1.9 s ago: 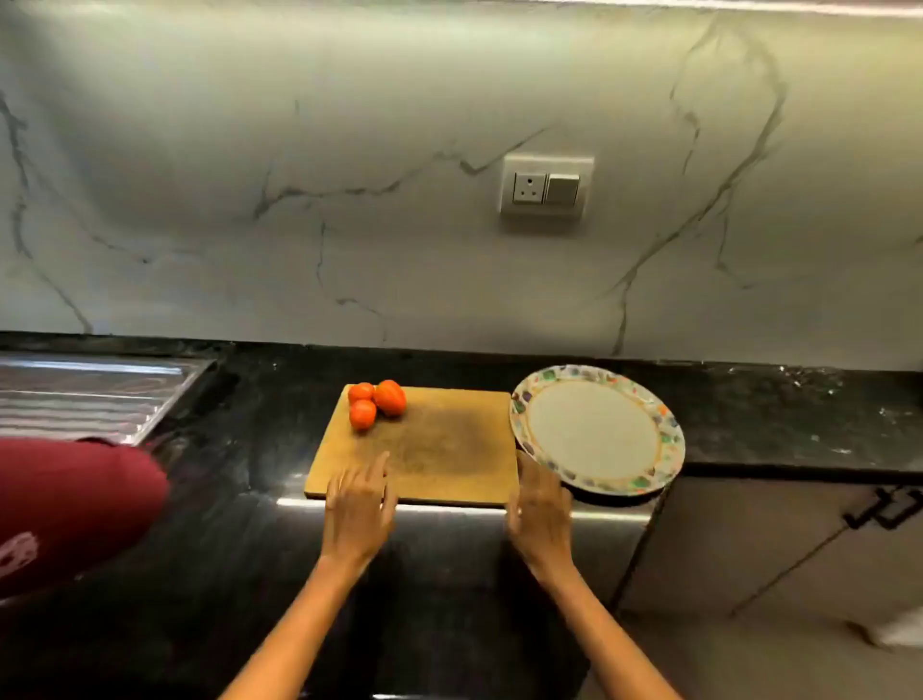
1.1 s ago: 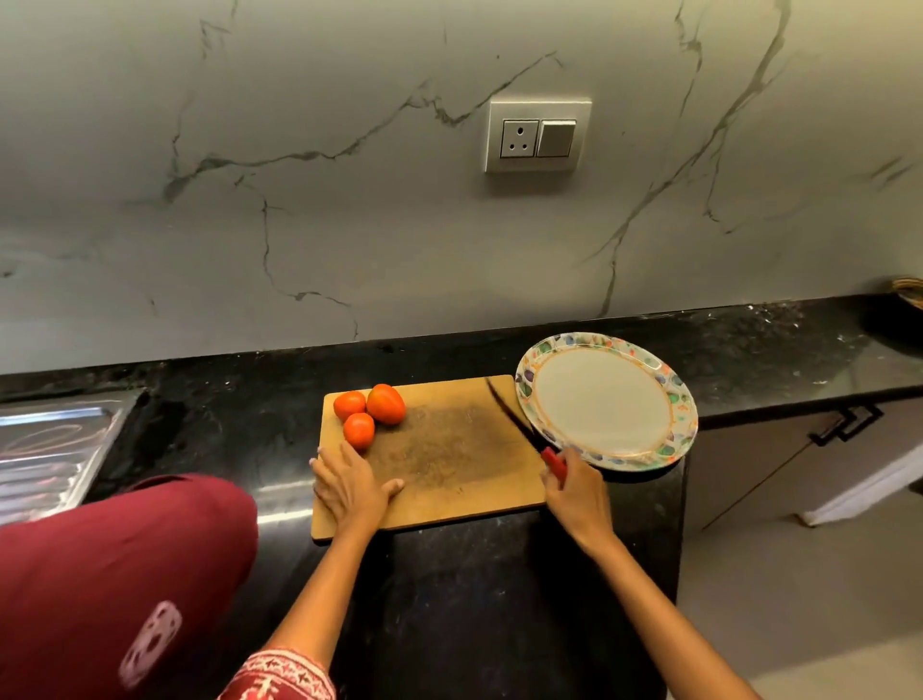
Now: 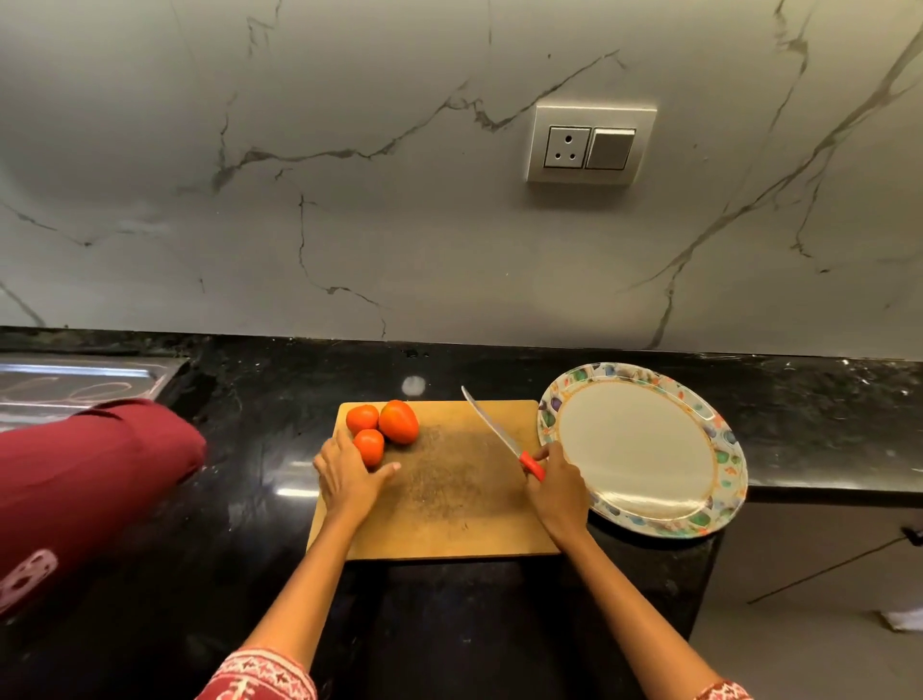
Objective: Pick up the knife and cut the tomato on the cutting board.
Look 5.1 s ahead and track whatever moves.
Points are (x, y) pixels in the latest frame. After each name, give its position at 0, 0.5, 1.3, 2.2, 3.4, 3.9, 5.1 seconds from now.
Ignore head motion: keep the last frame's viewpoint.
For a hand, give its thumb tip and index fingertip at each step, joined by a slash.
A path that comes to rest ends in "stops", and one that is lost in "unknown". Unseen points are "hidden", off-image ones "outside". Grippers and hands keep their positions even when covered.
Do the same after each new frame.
red-handled knife: (506, 439) (494, 436) (495, 449) (481, 456) stops
tomato: (369, 446) (405, 461) (470, 461) stops
left hand: (398, 468)/(345, 428) (417, 478)/(403, 444) (481, 482)/(480, 445) (478, 475)/(471, 442) (476, 478)/(467, 446) stops
right hand: (525, 464)/(534, 459) (503, 455)/(502, 476) (503, 480)/(495, 493) (488, 485)/(489, 493) (489, 498)/(489, 488) stops

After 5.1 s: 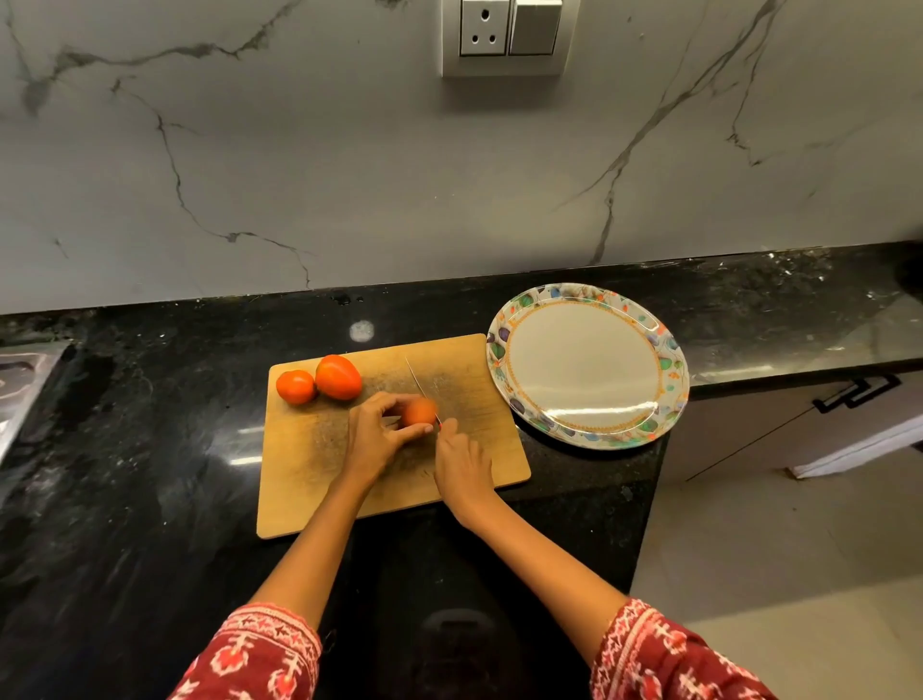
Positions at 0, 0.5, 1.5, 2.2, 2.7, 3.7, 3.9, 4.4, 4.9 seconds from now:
red-handled knife: (430, 407) (447, 443) (434, 414) (433, 414) (433, 427) (457, 433) (440, 414) (432, 417) (431, 417)
right hand: (445, 441)/(442, 430) (461, 463)/(459, 456) (446, 443)/(449, 438) (446, 444)/(456, 412) (442, 455)/(446, 445) (468, 476)/(469, 471) (451, 446)/(455, 448) (443, 447)/(447, 450) (443, 446)/(447, 450)

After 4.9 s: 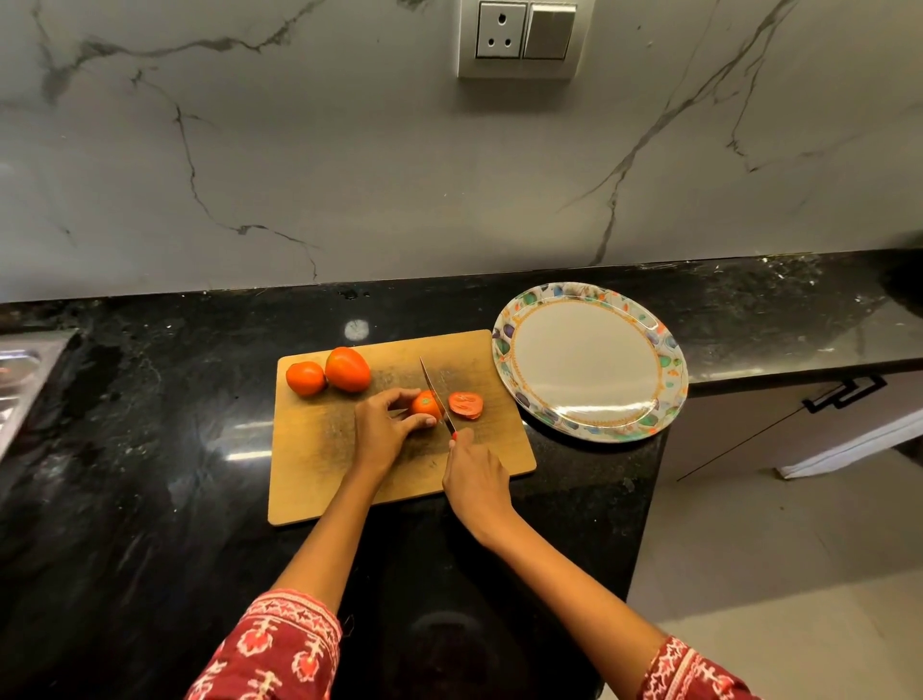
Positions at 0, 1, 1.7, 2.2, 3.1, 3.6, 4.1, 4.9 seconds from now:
red-handled knife: (441, 407) (437, 405) (434, 418) (447, 439) (450, 435) (440, 414) stops
tomato: (424, 406) (423, 405) (424, 405) (417, 401) (381, 389) (420, 410) (424, 409) (429, 413)
left hand: (433, 417)/(420, 391) (432, 415)/(421, 393) (434, 419)/(421, 395) (427, 416)/(416, 391) (395, 398)/(374, 375) (432, 428)/(419, 400) stops
right hand: (453, 436)/(456, 440) (448, 435)/(449, 432) (441, 445)/(447, 432) (469, 469)/(464, 458) (476, 480)/(472, 467) (450, 445)/(453, 452) (451, 447)/(455, 451) (452, 443)/(454, 444)

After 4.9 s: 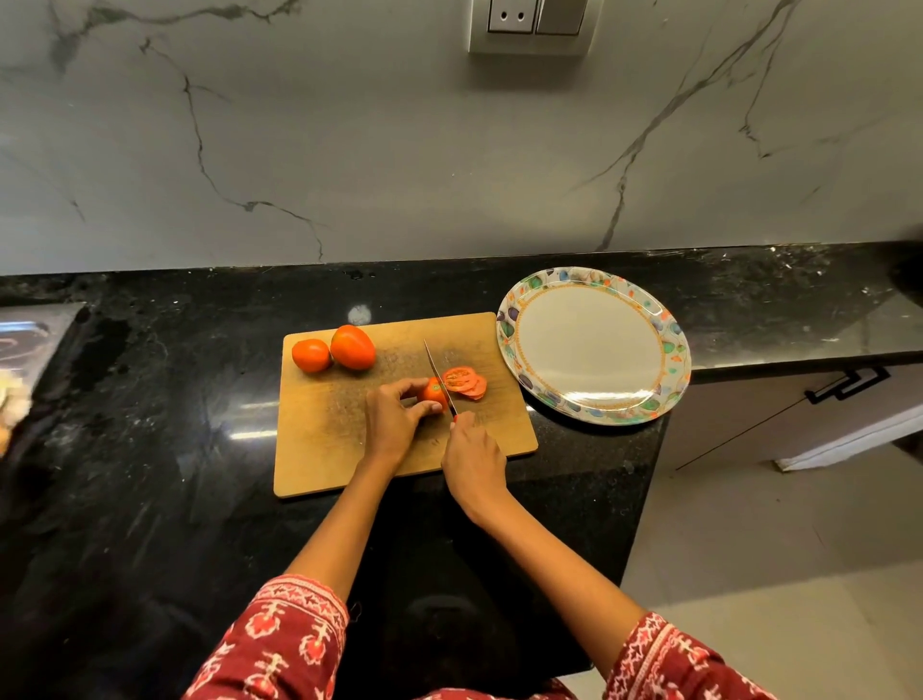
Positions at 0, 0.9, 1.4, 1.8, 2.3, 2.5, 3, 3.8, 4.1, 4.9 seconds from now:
red-handled knife: (444, 390) (441, 402) (460, 437) (470, 426) (452, 426) (461, 415) (453, 398) (446, 388) (446, 389) (446, 404)
tomato: (433, 391) (434, 396) (421, 386) (414, 386) (415, 394) (410, 392) (432, 389) stops
left hand: (438, 404)/(429, 379) (441, 409)/(431, 384) (421, 384)/(414, 375) (414, 387)/(403, 369) (416, 398)/(408, 375) (408, 397)/(405, 378) (434, 398)/(427, 373) (441, 404)/(434, 379) stops
right hand: (456, 420)/(457, 422) (448, 426)/(454, 423) (483, 479)/(483, 465) (483, 460)/(487, 461) (471, 467)/(472, 460) (484, 455)/(482, 448) (462, 428)/(467, 432) (459, 420)/(462, 417) (458, 421)/(461, 419) (454, 431)/(458, 430)

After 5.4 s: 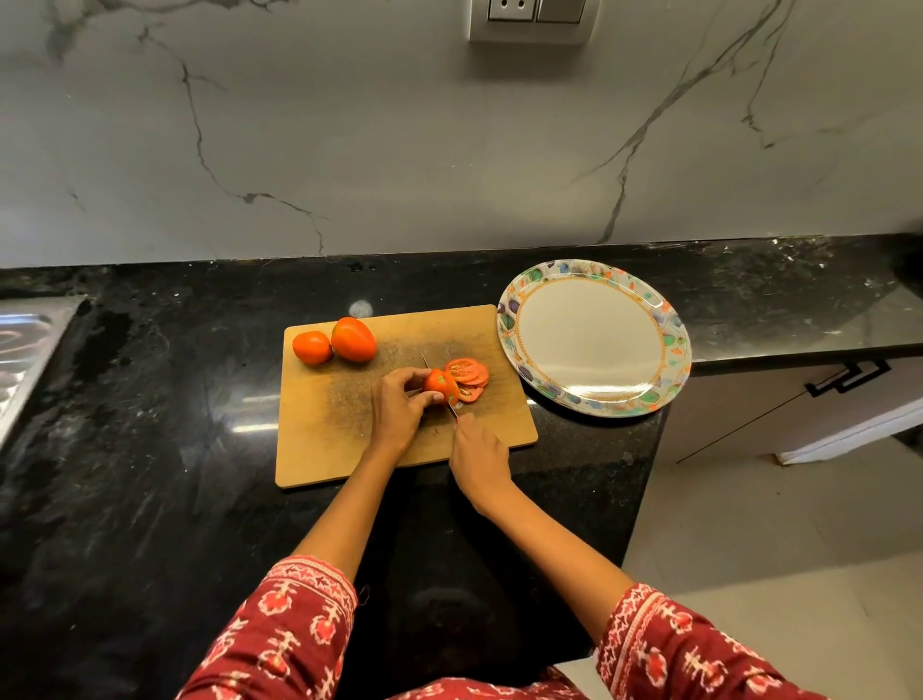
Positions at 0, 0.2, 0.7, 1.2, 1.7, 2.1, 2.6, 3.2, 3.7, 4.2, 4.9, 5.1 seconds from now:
red-handled knife: (448, 404) (454, 417) (469, 420) (452, 393) (453, 393) (451, 385) (450, 387) (445, 390) (442, 397) (449, 410) (464, 418) (463, 414)
right hand: (463, 428)/(462, 423) (471, 448)/(469, 441) (482, 458)/(485, 454) (462, 425)/(465, 431) (464, 424)/(466, 429) (460, 414)/(465, 416) (458, 414)/(461, 416) (451, 413)/(454, 412) (455, 422)/(458, 412) (462, 440)/(462, 429) (478, 454)/(481, 449) (483, 452)/(482, 448)

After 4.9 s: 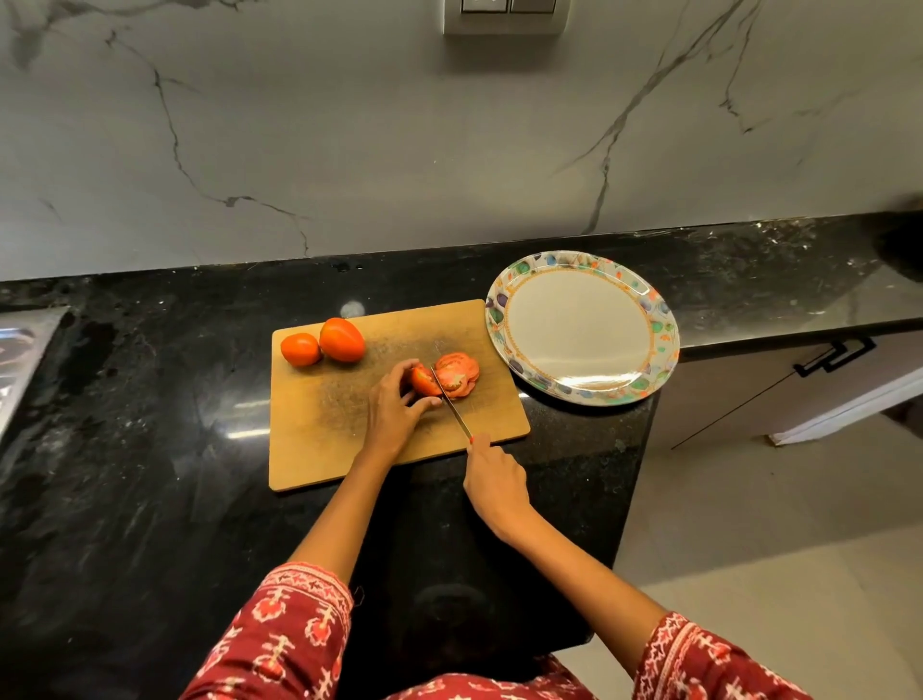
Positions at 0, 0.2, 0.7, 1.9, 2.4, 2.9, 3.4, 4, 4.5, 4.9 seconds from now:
red-handled knife: (456, 413) (455, 409) (450, 398) (443, 386) (438, 383) (436, 379) (438, 381) (436, 383) (434, 386) (433, 394)
right hand: (471, 448)/(474, 443) (476, 446)/(475, 442) (467, 433)/(468, 434) (454, 415)/(459, 420) (448, 414)/(453, 416) (449, 410)/(453, 410) (446, 409)/(452, 411) (445, 411)/(449, 411) stops

